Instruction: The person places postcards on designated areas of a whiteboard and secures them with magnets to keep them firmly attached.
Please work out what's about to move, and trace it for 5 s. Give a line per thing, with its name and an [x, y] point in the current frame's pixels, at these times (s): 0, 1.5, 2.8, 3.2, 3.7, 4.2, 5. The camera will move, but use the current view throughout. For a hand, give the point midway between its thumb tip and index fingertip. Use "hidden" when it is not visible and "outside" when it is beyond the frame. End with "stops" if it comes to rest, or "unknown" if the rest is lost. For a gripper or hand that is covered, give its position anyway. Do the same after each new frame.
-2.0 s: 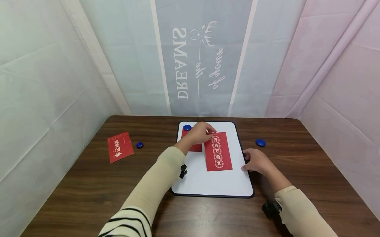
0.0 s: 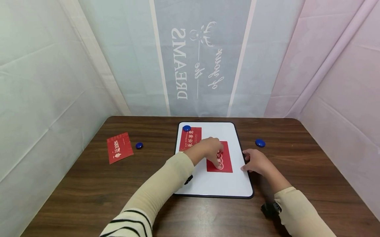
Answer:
red postcard with circled white characters: [220, 157] [218, 147] stops
left hand: [225, 162] [223, 151] [221, 144] [217, 147] [209, 149] [199, 149] [184, 150]

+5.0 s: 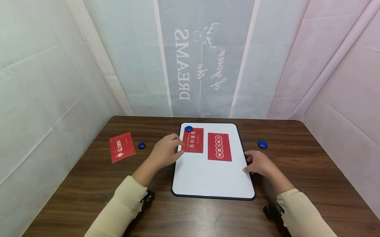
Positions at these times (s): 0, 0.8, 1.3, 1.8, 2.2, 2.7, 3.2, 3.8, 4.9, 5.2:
small round blue magnet: [142, 145] [142, 145] [142, 145] [142, 145] [142, 145] [143, 145] [144, 145] [147, 143] [164, 139] [168, 137]
left hand: [186, 151] [167, 149] [155, 146] [148, 145] [146, 147] [145, 147] [145, 146] [151, 144] [168, 141] [173, 140]

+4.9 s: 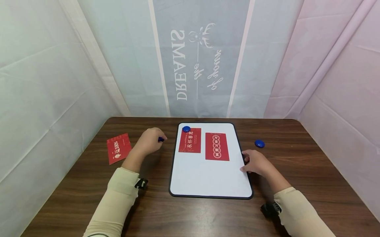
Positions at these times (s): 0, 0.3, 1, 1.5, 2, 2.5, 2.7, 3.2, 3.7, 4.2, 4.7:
small round blue magnet: [161, 139] [165, 138] [177, 137] [186, 136] [195, 136] [202, 134] [205, 134] [210, 135] stops
left hand: [166, 141] [170, 140] [183, 139] [193, 139] [201, 138] [208, 136] [211, 136] [215, 138] stops

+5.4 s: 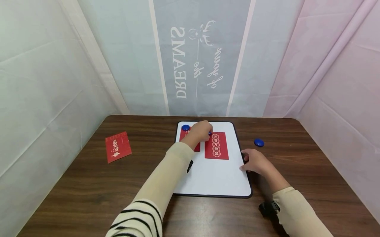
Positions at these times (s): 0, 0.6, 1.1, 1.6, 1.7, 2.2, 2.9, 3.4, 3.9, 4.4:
left hand: [214, 137] [214, 137] [212, 139] [209, 141] [208, 141] [202, 143] [189, 140] [174, 141] [160, 143] [144, 144]

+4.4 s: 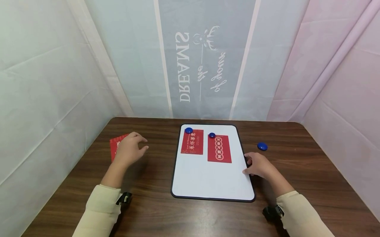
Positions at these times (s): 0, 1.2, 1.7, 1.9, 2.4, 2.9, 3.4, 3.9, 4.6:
red postcard printed with 幸运100%: [118, 146] [118, 146] [123, 149] [123, 149] [124, 153] [124, 154] [125, 155] [127, 154] [138, 147]
left hand: [148, 146] [120, 151] [117, 153] [119, 153] [119, 157] [120, 157] [120, 157] [122, 156] [129, 148]

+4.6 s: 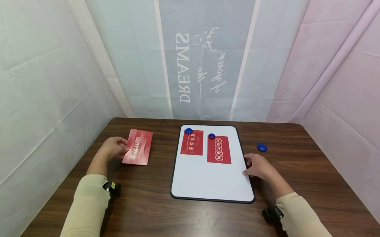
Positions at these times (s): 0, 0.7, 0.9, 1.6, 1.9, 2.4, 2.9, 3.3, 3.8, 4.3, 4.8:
red postcard printed with 幸运100%: [138, 147] [148, 145] [152, 146] [165, 149] [172, 151] [183, 158] [192, 166] [195, 173] [197, 177] [197, 179] [197, 180]
left hand: [129, 148] [139, 144] [143, 144] [159, 145] [166, 145] [179, 150] [190, 157] [196, 162] [200, 167] [200, 169] [200, 171]

